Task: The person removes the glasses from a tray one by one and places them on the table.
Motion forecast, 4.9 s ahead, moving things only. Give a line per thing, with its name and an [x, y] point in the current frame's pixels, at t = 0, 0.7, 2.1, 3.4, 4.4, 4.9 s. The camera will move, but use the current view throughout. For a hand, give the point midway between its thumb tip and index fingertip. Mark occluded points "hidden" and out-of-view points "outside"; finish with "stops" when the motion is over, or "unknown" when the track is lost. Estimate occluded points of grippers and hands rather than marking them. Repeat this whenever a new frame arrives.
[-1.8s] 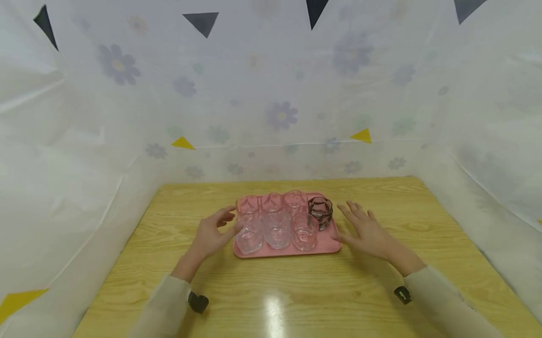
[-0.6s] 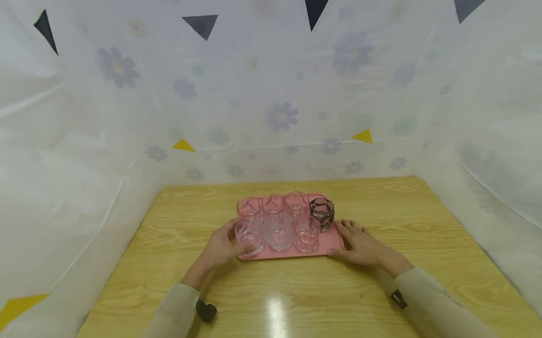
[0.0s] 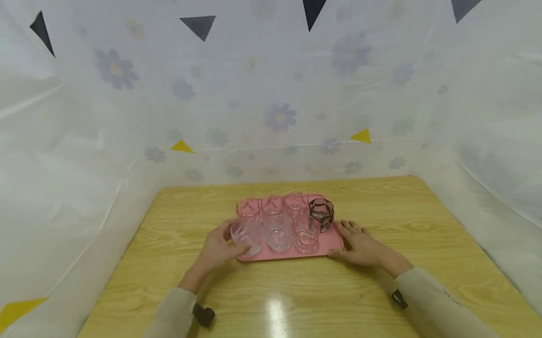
clear textured glass: [246, 237] [218, 228] [170, 215] [161, 218] stops
left hand: [249, 233] [219, 224] [170, 209] [159, 215] [157, 201] [196, 203]

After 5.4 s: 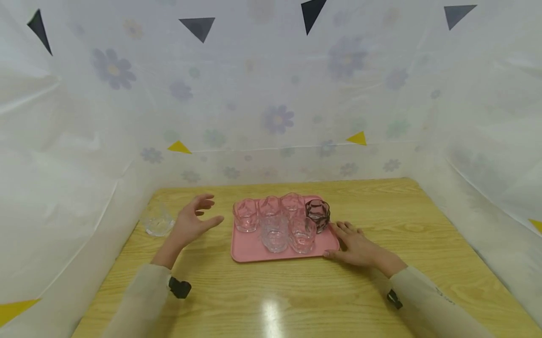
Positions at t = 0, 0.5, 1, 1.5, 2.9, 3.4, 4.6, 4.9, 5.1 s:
pink-tinted faceted glass: [246, 215] [246, 215] [246, 215] [246, 216] [243, 214] [229, 212] [196, 216] [191, 216] [188, 217]
left hand: [221, 206] [237, 209] [242, 210] [245, 211] [244, 210] [231, 208] [196, 212] [191, 214] [189, 216]

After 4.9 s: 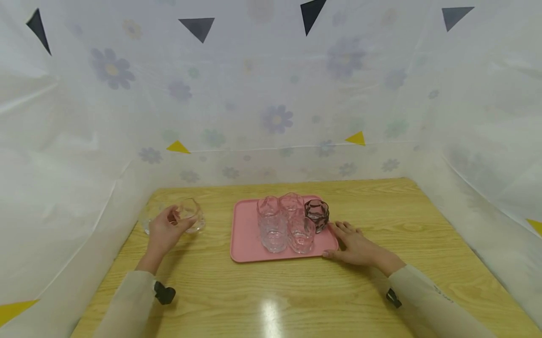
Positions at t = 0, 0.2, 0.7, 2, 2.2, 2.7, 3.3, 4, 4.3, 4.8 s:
pink-tinted faceted glass: [190, 216] [187, 217] [184, 217] [180, 218] stops
left hand: [190, 214] [188, 216] [185, 220] [178, 212] [177, 211] [185, 206] [236, 212] [266, 226] [272, 229] [273, 230]

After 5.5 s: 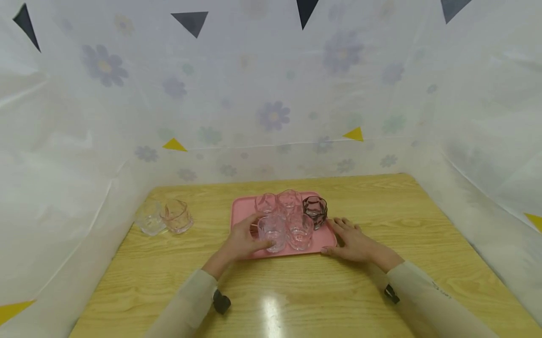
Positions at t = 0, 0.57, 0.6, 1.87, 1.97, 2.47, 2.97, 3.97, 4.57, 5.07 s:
clear textured glass: [272, 234] [263, 232] [260, 232] [221, 220] [217, 219] [209, 217] stops
left hand: [274, 229] [264, 229] [262, 229] [220, 214] [218, 214] [210, 211] [206, 210] [205, 211] [200, 204] [220, 200]

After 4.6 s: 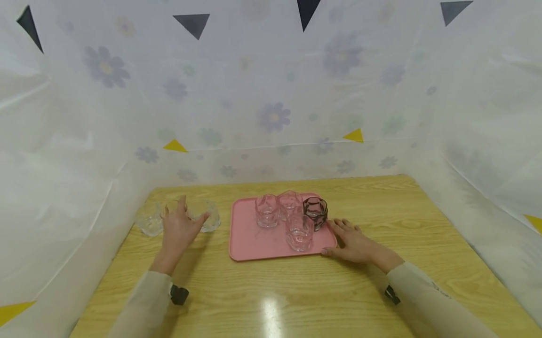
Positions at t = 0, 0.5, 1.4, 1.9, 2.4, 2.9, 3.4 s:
left hand: [200, 205] [220, 201] [257, 204] [267, 206] [270, 207] [269, 208] [265, 208]

